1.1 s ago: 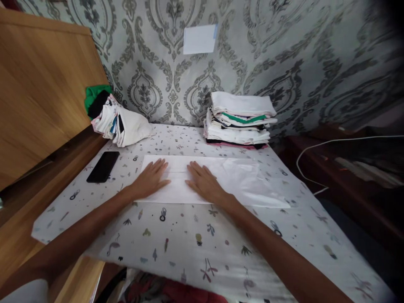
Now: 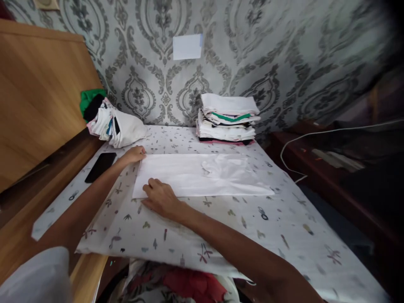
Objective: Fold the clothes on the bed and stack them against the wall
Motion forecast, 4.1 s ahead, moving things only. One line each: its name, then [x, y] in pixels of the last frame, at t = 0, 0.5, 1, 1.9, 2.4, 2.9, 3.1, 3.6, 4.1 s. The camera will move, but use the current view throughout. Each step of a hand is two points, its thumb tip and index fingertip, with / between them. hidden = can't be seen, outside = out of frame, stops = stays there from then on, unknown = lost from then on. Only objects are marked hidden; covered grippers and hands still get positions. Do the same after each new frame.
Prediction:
white shirt: [197, 175] [197, 174] [213, 175] [221, 176] [216, 175] [215, 175] [215, 175] [213, 175] [218, 175]
left hand: [145, 156]/[145, 155] [146, 156]/[143, 153] [172, 146]/[172, 142] [185, 162]/[186, 157] [188, 167]/[189, 158] [169, 152]/[171, 149] [168, 155]/[168, 150] stops
right hand: [143, 199]/[145, 192] [142, 193]/[138, 191] [174, 189]/[176, 184] [197, 186]/[193, 178] [173, 195]/[174, 179] [181, 192]/[178, 186] [172, 198]/[169, 197] [166, 200]/[165, 196] [171, 196]/[168, 193]

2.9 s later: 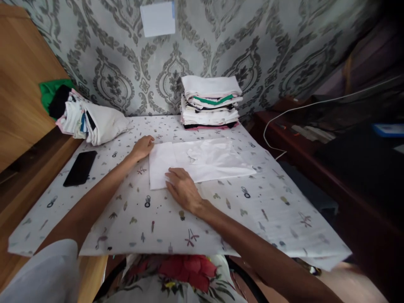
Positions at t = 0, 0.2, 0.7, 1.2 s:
right hand: [166, 183]/[163, 177] [157, 190]/[155, 189] [151, 193]/[151, 189] [156, 188]/[153, 185]

